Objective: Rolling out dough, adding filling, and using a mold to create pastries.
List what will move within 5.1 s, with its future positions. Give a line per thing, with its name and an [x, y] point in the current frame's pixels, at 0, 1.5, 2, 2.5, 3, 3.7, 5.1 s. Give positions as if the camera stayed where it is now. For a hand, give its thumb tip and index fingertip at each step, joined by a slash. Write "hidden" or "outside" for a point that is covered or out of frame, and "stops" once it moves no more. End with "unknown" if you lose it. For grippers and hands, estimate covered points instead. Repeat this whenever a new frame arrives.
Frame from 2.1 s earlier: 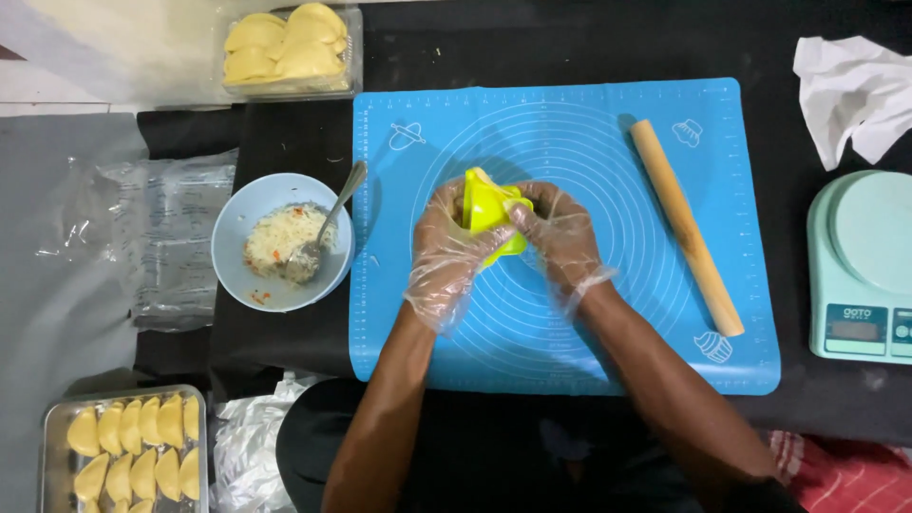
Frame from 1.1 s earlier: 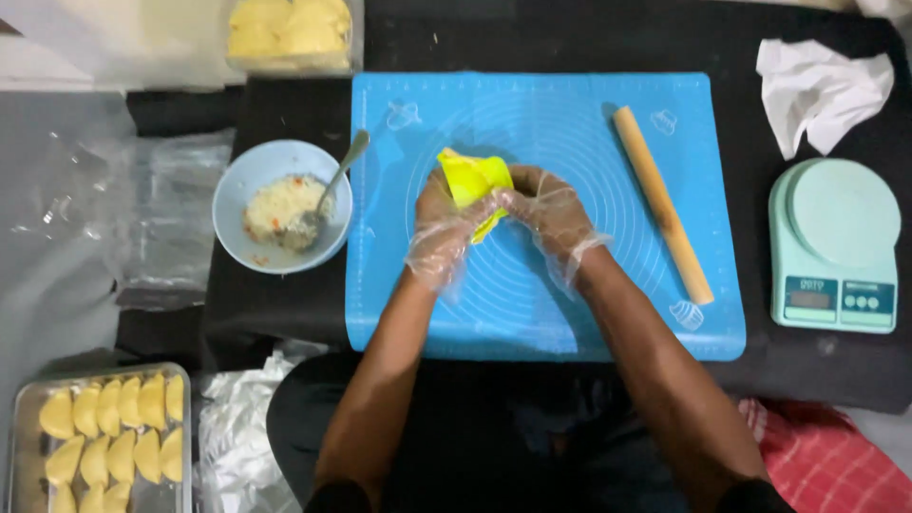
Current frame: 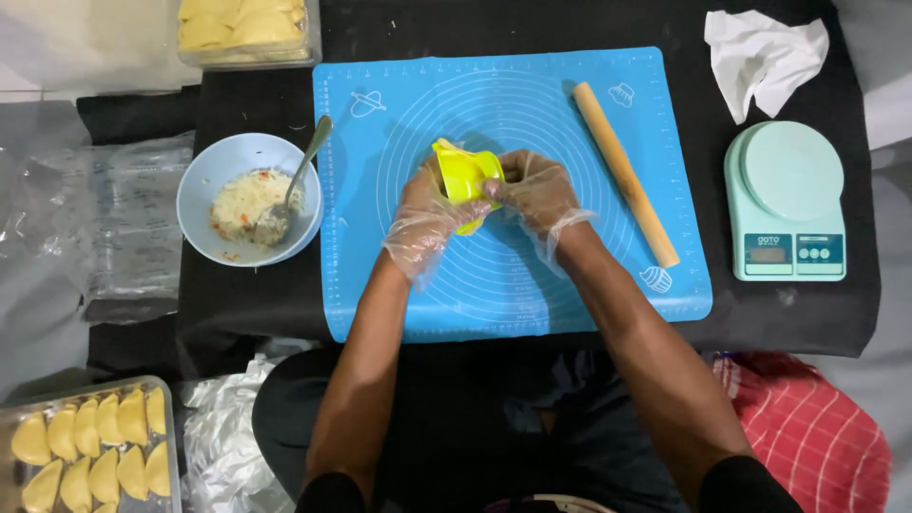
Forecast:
lime green pastry mold: [467, 178] [519, 213] [529, 234] [531, 225] [527, 227] [493, 202] [478, 184]
strip of excess dough: [452, 147] [508, 184] [521, 198] [546, 202] [549, 214] [544, 225] [502, 236]
left hand: [505, 201]/[462, 151] [546, 220]/[524, 167] [555, 248]/[533, 198] [551, 245]/[530, 195] [553, 240]/[531, 192] [501, 174]/[481, 160] [469, 145]/[455, 158]
right hand: [477, 184]/[494, 168] [565, 167]/[558, 157] [532, 207]/[519, 179] [553, 208]/[540, 183] [560, 226]/[543, 204] [552, 234]/[558, 221] [499, 233]/[499, 230]

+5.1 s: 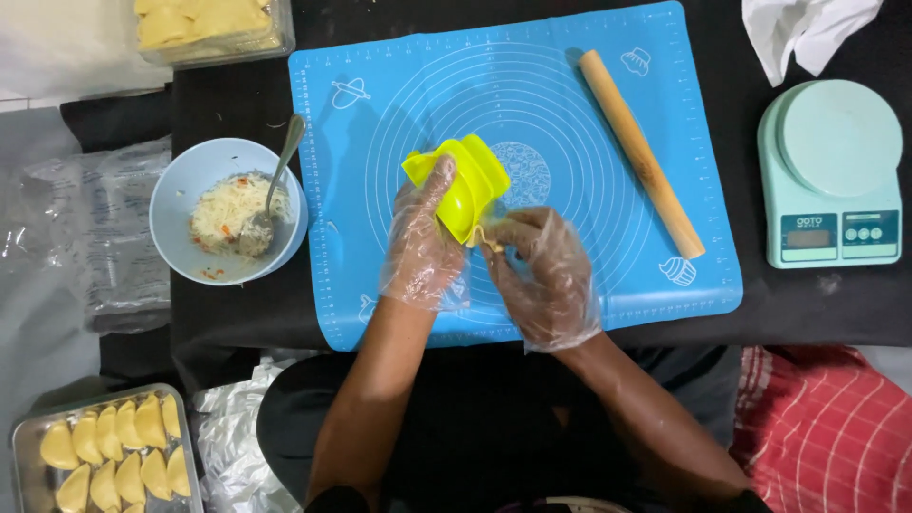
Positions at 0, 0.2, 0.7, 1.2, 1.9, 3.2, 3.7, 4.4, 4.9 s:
lime green pastry mold: [460, 185] [457, 184] [447, 178] [459, 188] [471, 180] [433, 192] [384, 193] stops
red checkered cloth: [829, 430] [829, 430] [829, 430] [829, 430] [829, 430] [829, 430] [829, 430] outside outside
strip of excess dough: [489, 242] [494, 246] [489, 261] hidden hidden outside outside outside hidden
left hand: [447, 144]/[436, 155] [437, 143]/[433, 155] [424, 137]/[425, 156] [456, 143]/[433, 160] [482, 157]/[462, 162] [473, 204]/[458, 207] [753, 439]/[795, 458] [748, 512]/[742, 503] [827, 488]/[822, 474]
right hand: [486, 238]/[484, 237] [480, 242]/[491, 235] [481, 253]/[480, 245] [512, 237]/[507, 225] [463, 232]/[487, 225] outside/[904, 508] outside outside outside

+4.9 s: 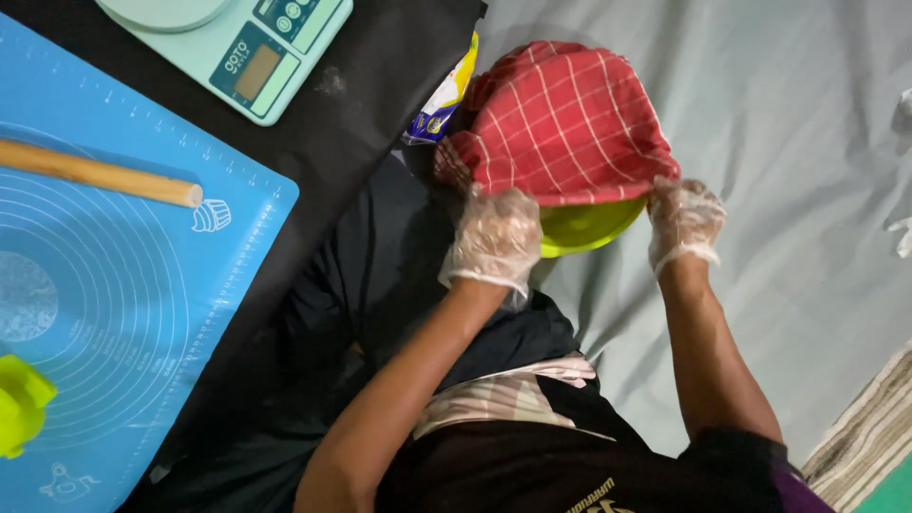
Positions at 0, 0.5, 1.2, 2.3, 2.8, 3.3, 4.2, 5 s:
lime green pastry mold: [20, 403] [20, 403] [20, 403] [97, 340] [55, 338] [154, 490] outside outside
red checkered cloth: [563, 125] [566, 122] [523, 139] [441, 292] [441, 292] hidden hidden hidden
left hand: [521, 214]/[512, 207] [499, 163]/[484, 136] [456, 172]/[447, 164] outside outside outside outside outside
right hand: [665, 180]/[664, 187] [619, 170]/[618, 166] [555, 247]/[552, 226] outside outside outside outside outside

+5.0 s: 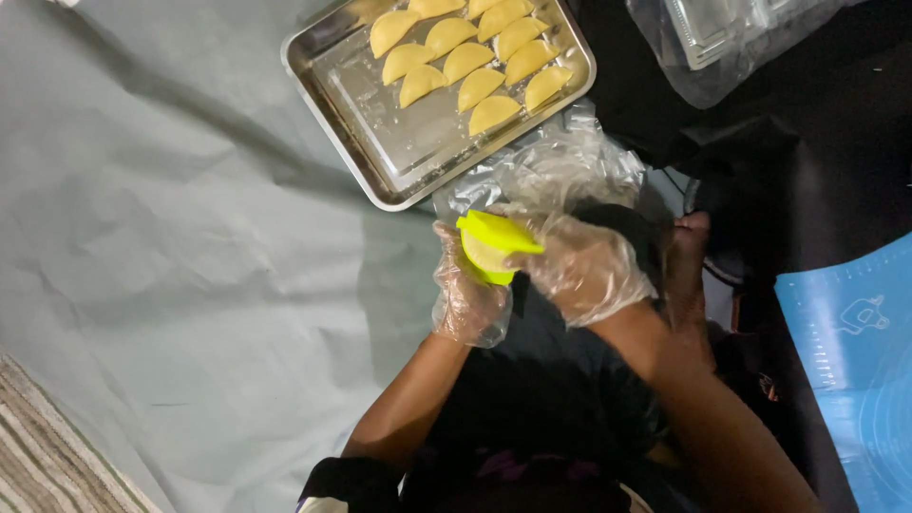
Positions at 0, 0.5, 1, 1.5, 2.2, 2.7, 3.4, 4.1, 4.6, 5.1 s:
lime green pastry mold: [494, 245] [503, 235] [505, 227] [510, 231] [507, 234] [504, 232] [498, 237] [476, 301] [476, 331] [472, 331]
half-moon pastry: [486, 255] [502, 256] [492, 254] [495, 256] [493, 258] [492, 259] [501, 259] [474, 185] [447, 158] [448, 159]
left hand: [437, 223]/[488, 216] [443, 235]/[488, 226] [462, 237]/[480, 226] [498, 261]/[467, 237] [467, 215]/[500, 234] [466, 222]/[494, 228] [446, 229]/[490, 225] [466, 299]/[472, 281] [476, 325]/[481, 307] [472, 327]/[478, 308]
right hand: [503, 256]/[523, 220] [513, 199]/[531, 171] [501, 253]/[513, 234] [495, 252]/[504, 242] [495, 260]/[499, 246] [493, 266]/[495, 248] [510, 274]/[496, 258] [487, 181]/[491, 173] [460, 159]/[469, 161] [461, 161]/[473, 163]

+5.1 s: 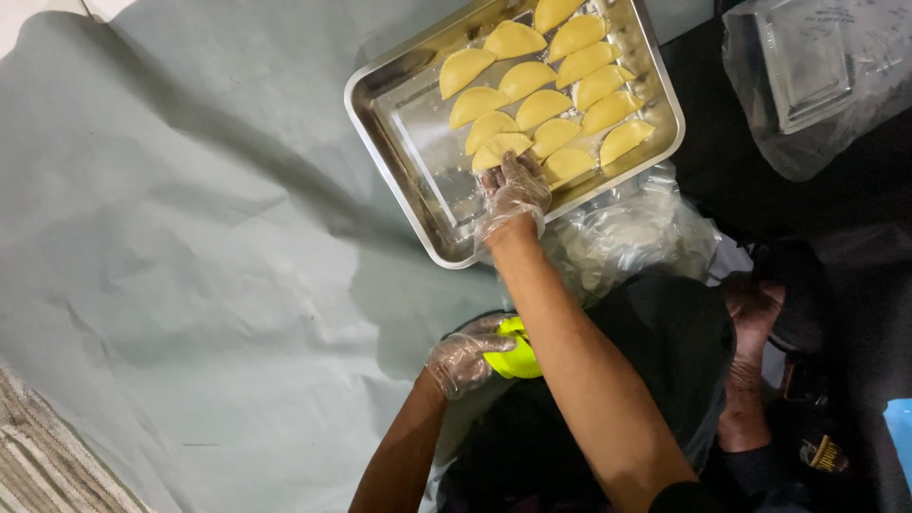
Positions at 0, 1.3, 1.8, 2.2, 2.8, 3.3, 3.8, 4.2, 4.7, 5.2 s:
lime green pastry mold: [513, 349] [514, 345] [518, 327] [537, 292] outside outside outside hidden hidden hidden
half-moon pastry: [499, 151] [519, 123] [519, 123] [519, 123] [519, 123] [519, 123] [519, 123] hidden hidden hidden
left hand: [514, 344]/[517, 319] [523, 336]/[528, 314] [511, 321]/[523, 294] [510, 287]/[532, 279] outside outside unknown
right hand: [512, 153]/[523, 154] [503, 167]/[519, 150] [544, 219]/[542, 201] [772, 459]/[753, 410] outside outside outside unknown

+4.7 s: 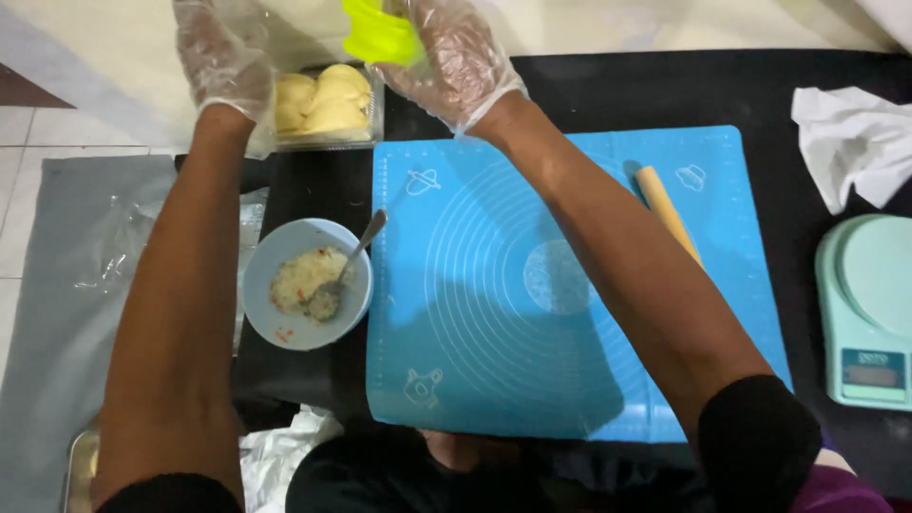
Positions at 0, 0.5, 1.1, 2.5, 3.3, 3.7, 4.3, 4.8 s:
lime green pastry mold: [380, 31] [381, 52] [383, 75] hidden hidden hidden hidden hidden
clear plastic clamshell box of pastries: [322, 104] [343, 112] [378, 106] hidden hidden hidden hidden hidden
left hand: [250, 19]/outside [221, 6]/outside [310, 150]/[342, 111] outside outside outside outside outside
right hand: [398, 72]/[412, 5] [412, 92]/[410, 39] [411, 100]/[392, 57] outside outside outside outside outside

